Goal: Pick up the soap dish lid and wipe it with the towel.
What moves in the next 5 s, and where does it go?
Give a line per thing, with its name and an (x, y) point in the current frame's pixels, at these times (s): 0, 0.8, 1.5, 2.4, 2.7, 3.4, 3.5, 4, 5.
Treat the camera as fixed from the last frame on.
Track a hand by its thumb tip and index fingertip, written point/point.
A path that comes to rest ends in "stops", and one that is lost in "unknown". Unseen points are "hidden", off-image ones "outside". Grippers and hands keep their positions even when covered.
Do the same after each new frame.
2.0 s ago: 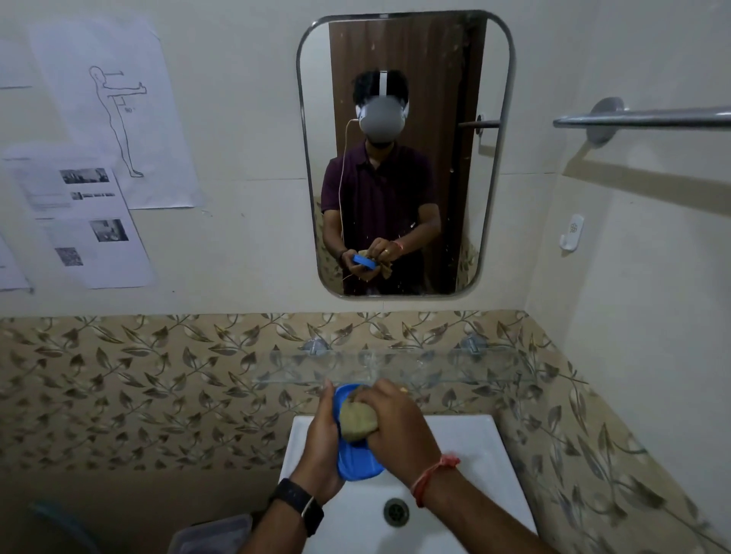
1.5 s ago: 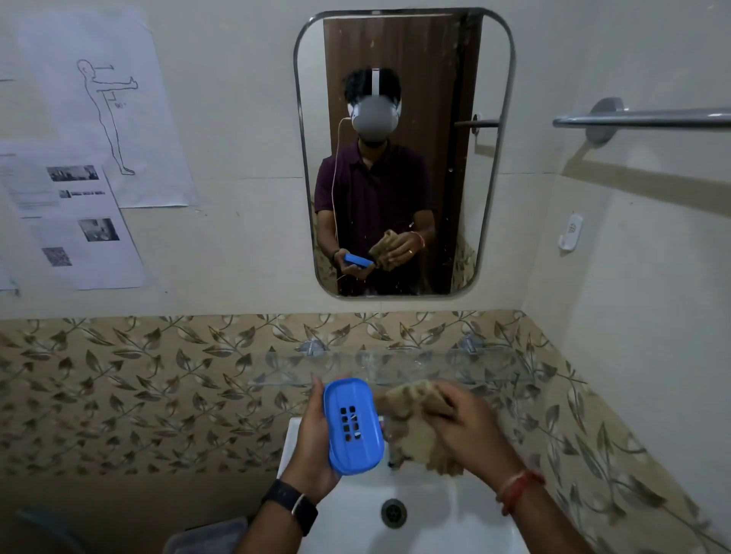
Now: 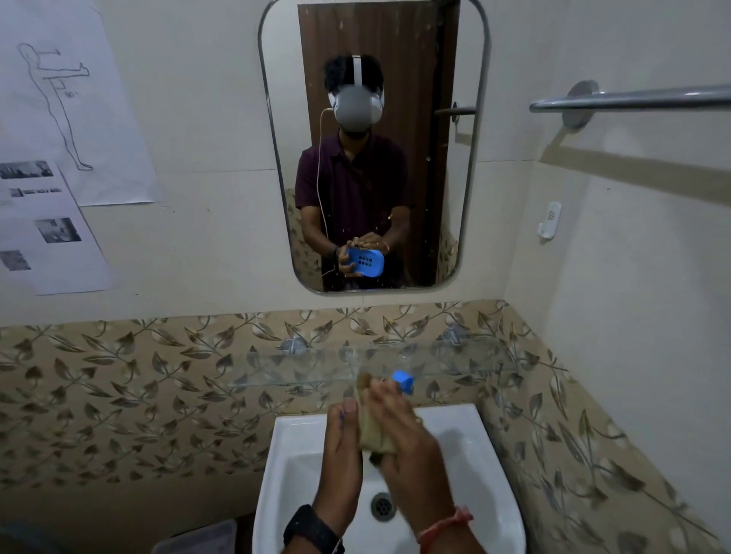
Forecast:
blue slotted soap dish base: (400, 384) (377, 376) (375, 393) (376, 381) (373, 386) (360, 405) (354, 398) (353, 400) (326, 421)
olive-brown towel: (372, 423) (384, 464) (403, 375) (359, 420) (353, 437) (411, 403) (407, 402) (399, 403) (344, 442)
left hand: (355, 403)/(372, 401) (348, 390)/(362, 392) (348, 391)/(358, 406) (336, 389)/(361, 386) (331, 389)/(354, 390) (306, 390)/(336, 385) (301, 390)/(332, 383) (373, 414)/(338, 372) (308, 402)/(341, 397)
right hand: (384, 434)/(369, 386) (376, 443)/(372, 441) (407, 384)/(398, 366) (383, 430)/(353, 401) (373, 450)/(345, 418) (399, 375)/(398, 370) (405, 363)/(398, 363) (378, 375)/(382, 371) (363, 449)/(325, 426)

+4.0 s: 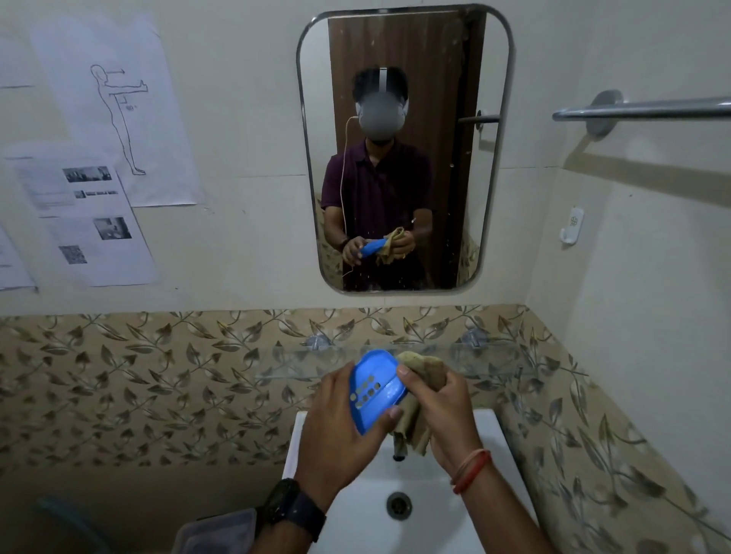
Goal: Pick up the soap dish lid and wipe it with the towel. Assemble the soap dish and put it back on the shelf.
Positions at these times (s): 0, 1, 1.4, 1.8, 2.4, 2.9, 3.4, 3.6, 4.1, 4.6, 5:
blue slotted soap dish base: (375, 391) (348, 412) (330, 430) (331, 463) (343, 427) (306, 436) (304, 431) (310, 428) (333, 426) (341, 426) (338, 432)
white soap dish lid: (364, 439) (364, 439) (364, 439) (364, 439) (364, 439) (364, 439) (355, 459) (366, 464) (358, 435) (362, 433) (363, 439)
olive-brown towel: (418, 397) (365, 431) (428, 481) (474, 440) (456, 413) stops
left hand: (393, 405)/(360, 364) (331, 392)/(362, 390) (311, 409)/(345, 410) (307, 437)/(352, 440) (329, 407)/(355, 406) (292, 416)/(319, 417) (289, 412)/(318, 412) (300, 408)/(326, 411) (337, 405)/(358, 401) (344, 403)/(365, 400) (320, 401)/(357, 411)
right hand: (398, 368)/(402, 365) (383, 437)/(347, 414) (428, 454)/(426, 469) (477, 429)/(477, 429) (464, 409)/(472, 399) (359, 462)/(358, 443) (348, 446)/(365, 447) (350, 439)/(371, 432) (342, 411)/(355, 392) (346, 407)/(356, 391) (354, 400)/(362, 395)

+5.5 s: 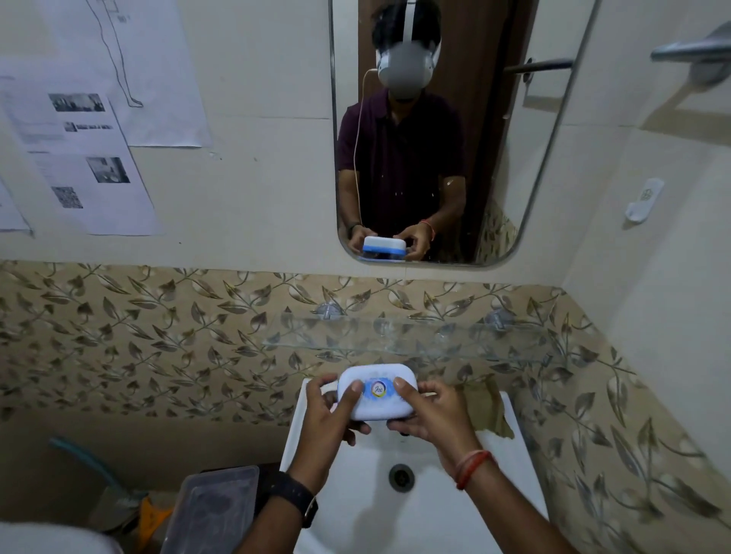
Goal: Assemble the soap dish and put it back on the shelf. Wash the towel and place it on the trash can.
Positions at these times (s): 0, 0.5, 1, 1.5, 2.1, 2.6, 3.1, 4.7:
blue slotted soap dish base: (376, 418) (417, 343) (417, 336) (416, 337) (415, 336) (415, 336) (415, 336) hidden
white soap dish lid: (377, 390) (416, 320) (418, 317) (415, 318) (414, 318) (414, 318) (414, 318) hidden
olive-brown towel: (484, 407) (484, 407) (484, 407) (484, 407) (486, 391) (479, 398) (377, 483) (201, 484)
left hand: (359, 380)/(343, 377) (394, 323)/(391, 317) (399, 314)/(393, 315) (399, 313)/(390, 315) (477, 417)/(484, 420) (466, 415)/(476, 418) (339, 472)/(345, 460) (194, 490)/(187, 478)
right hand: (392, 384)/(408, 391) (448, 326)/(444, 325) (446, 311)/(445, 322) (444, 313)/(441, 321) (494, 415)/(490, 411) (491, 407)/(486, 402) (386, 476)/(377, 465) (207, 502)/(217, 477)

